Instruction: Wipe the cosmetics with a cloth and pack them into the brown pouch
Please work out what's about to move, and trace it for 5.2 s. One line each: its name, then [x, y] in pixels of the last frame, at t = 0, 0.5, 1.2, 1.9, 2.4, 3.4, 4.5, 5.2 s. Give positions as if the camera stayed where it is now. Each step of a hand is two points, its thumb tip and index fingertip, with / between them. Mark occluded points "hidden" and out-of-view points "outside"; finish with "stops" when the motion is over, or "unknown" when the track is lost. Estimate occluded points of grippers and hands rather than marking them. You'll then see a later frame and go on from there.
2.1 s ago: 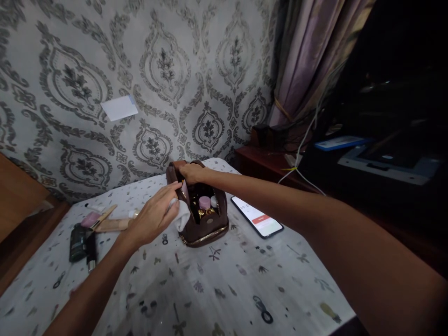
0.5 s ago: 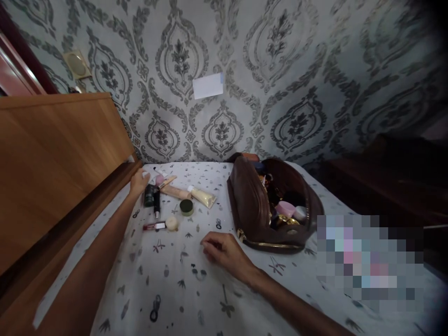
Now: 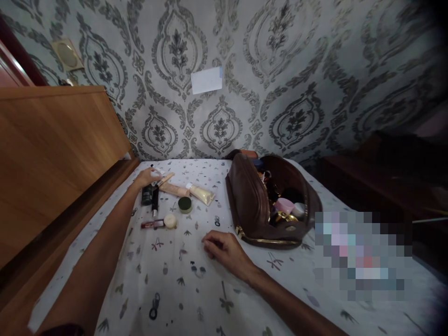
white cloth: [155, 175] [174, 196] [198, 247] [201, 251] [189, 253] [189, 251] [209, 269] [199, 239]
large pink jar: [169, 183] [187, 192] [211, 241] [210, 242] [201, 257] [200, 269] [220, 252] [212, 252]
left hand: [161, 178]/[156, 172] [182, 196]/[180, 181] [207, 246]/[204, 232] [210, 252]/[202, 220] [195, 224]/[199, 224] [195, 219]/[208, 240] [210, 244]/[217, 247] [203, 236]/[204, 227]
right hand: [203, 241]/[203, 249] [209, 226]/[203, 222] [211, 248]/[205, 234] [209, 255]/[211, 227] [202, 269]/[199, 241] [202, 294]/[198, 248] [208, 263]/[214, 230] [210, 260]/[209, 235]

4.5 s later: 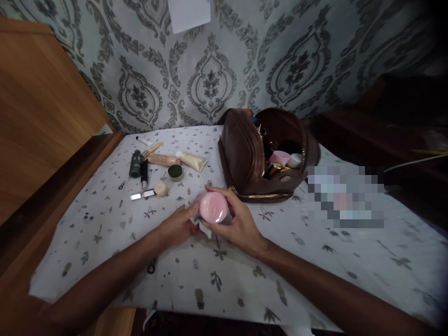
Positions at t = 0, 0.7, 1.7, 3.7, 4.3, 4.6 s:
white cloth: [203, 225] [191, 200] [194, 202] [216, 188] hidden hidden
large pink jar: [214, 208] [206, 211] [209, 207] [304, 114] [313, 111] [301, 112]
left hand: [202, 201]/[211, 205] [195, 196]/[196, 188] [198, 203]/[199, 195] [222, 186]/[221, 175] [239, 141]/[261, 133] [243, 136]/[261, 134]
right hand: [201, 220]/[207, 189] [204, 218]/[202, 195] [202, 219]/[205, 197] [296, 120]/[300, 102] [309, 115]/[306, 94] [301, 117]/[298, 96]

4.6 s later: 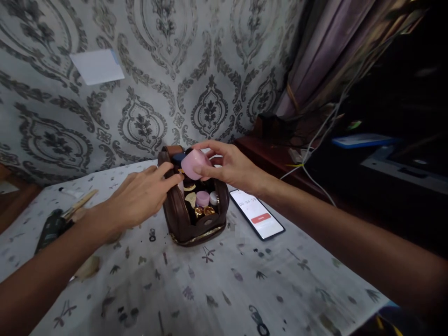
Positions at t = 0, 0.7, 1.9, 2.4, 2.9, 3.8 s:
large pink jar: [196, 165] [195, 173] [193, 187] [194, 182] [195, 178] hidden
left hand: [160, 188]/[179, 181] [160, 189]/[178, 181] [164, 188]/[180, 179] [164, 189]/[180, 175] [163, 213]/[160, 189] [162, 217]/[163, 192]
right hand: [195, 171]/[192, 152] [190, 179]/[185, 163] [194, 188]/[193, 183] [192, 193]/[198, 202] [195, 203]/[198, 210] [197, 200]/[188, 205]

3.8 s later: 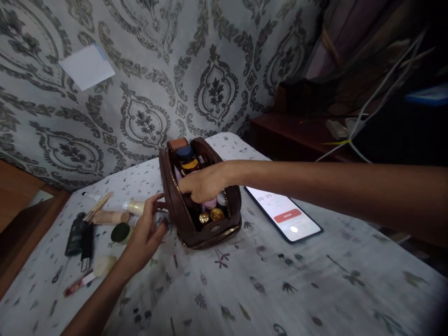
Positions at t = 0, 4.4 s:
left hand: [165, 222]/[165, 195] [179, 206]/[185, 211]
right hand: [200, 203]/[191, 208] [198, 176]/[195, 187]

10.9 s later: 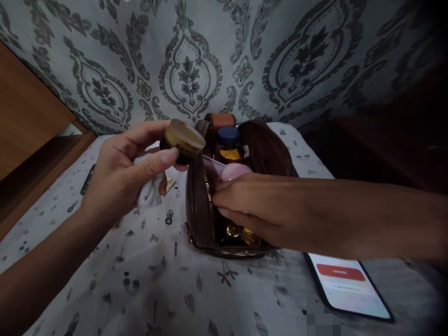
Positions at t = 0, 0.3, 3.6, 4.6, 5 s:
white cloth: [150, 189] [133, 212] hidden hidden hidden
dark jar with gold lid: [183, 142] [163, 166] [230, 211] stops
left hand: [184, 149]/[182, 129] [164, 174]/[163, 155] [220, 223]/[214, 221] [202, 208]/[206, 216] [204, 207]/[204, 214]

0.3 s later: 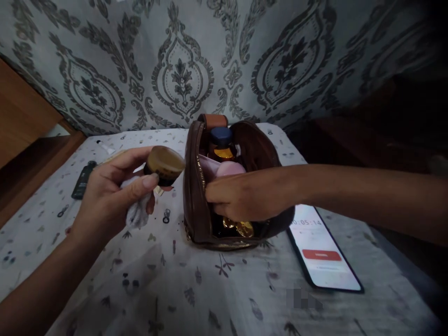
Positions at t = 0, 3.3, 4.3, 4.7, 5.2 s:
dark jar with gold lid: [165, 165] [227, 205] [230, 205] [228, 206] [223, 208]
left hand: [167, 172]/[164, 155] [218, 217]/[213, 215] [201, 204]/[205, 211] [203, 203]/[202, 210] [202, 200]/[199, 208]
right hand: [222, 206]/[219, 220] [244, 211]/[261, 228] [218, 147]/[209, 150] unknown

